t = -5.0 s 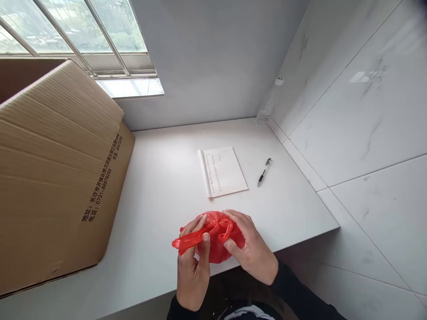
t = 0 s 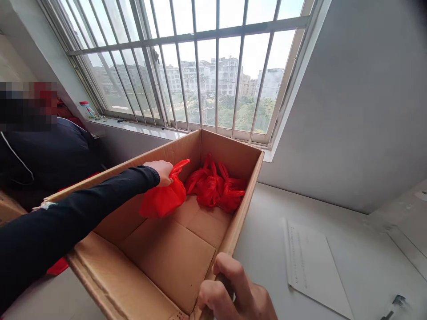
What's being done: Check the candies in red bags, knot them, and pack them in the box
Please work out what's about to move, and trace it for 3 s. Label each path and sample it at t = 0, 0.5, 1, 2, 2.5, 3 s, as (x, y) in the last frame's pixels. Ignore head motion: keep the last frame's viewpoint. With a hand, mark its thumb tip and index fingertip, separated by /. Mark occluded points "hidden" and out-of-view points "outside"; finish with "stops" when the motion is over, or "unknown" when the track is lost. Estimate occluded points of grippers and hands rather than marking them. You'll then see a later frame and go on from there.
small knotted red plastic bag: (164, 197) (176, 198) (186, 193) stops
large open cardboard box: hidden hidden (173, 217) (190, 190) (187, 188) (185, 171)
left hand: (176, 180)/(172, 176) (175, 191)/(174, 186) (180, 161)/(183, 149) unknown

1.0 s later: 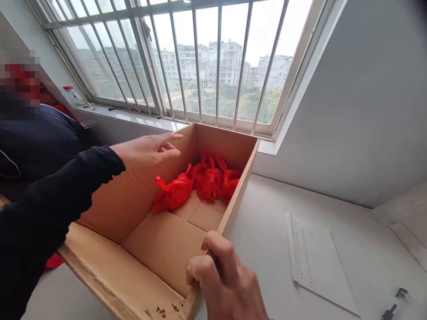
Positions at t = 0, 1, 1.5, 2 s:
large open cardboard box: (170, 218) (192, 191) (189, 183) (181, 170)
right hand: (197, 283)/(192, 281) (187, 240)/(204, 192) (191, 233)/(205, 200) (190, 228)/(196, 222)

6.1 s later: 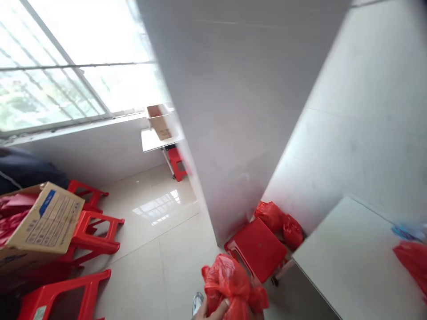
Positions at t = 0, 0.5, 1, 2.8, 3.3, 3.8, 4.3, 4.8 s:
bunch of red plastic candy bags: (230, 286) (141, 226) hidden (199, 127) (201, 127) (201, 128) (185, 123) (187, 118)

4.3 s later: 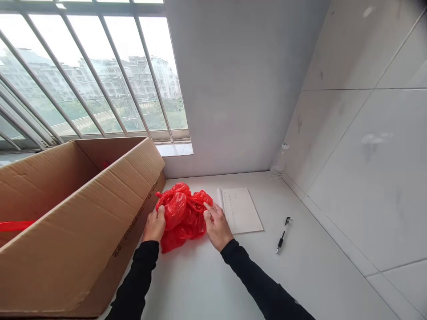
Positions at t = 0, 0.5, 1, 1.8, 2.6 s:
bunch of red plastic candy bags: (182, 216) (184, 216) (188, 223) stops
left hand: (167, 202)/(164, 199) (167, 207)/(166, 203) outside outside outside
right hand: (204, 211)/(202, 203) (236, 297)/(225, 279) outside/(238, 314) outside outside

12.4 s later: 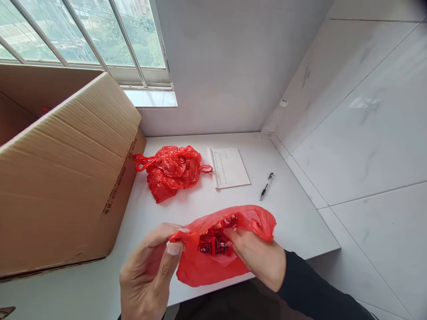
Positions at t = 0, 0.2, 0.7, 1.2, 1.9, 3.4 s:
red plastic bag of wrapped candies: (220, 246) (220, 246) (221, 248) (222, 249) (226, 249) (230, 250)
left hand: (176, 243)/(182, 241) (187, 243)/(188, 233) (175, 251)/(180, 238) (179, 248)/(182, 236) (184, 245)/(188, 236) (190, 242)/(194, 226)
right hand: (235, 240)/(230, 240) (219, 255)/(212, 245) (230, 247)/(226, 244) (226, 251)/(221, 251) (236, 245)/(232, 245) (289, 213)/(283, 195)

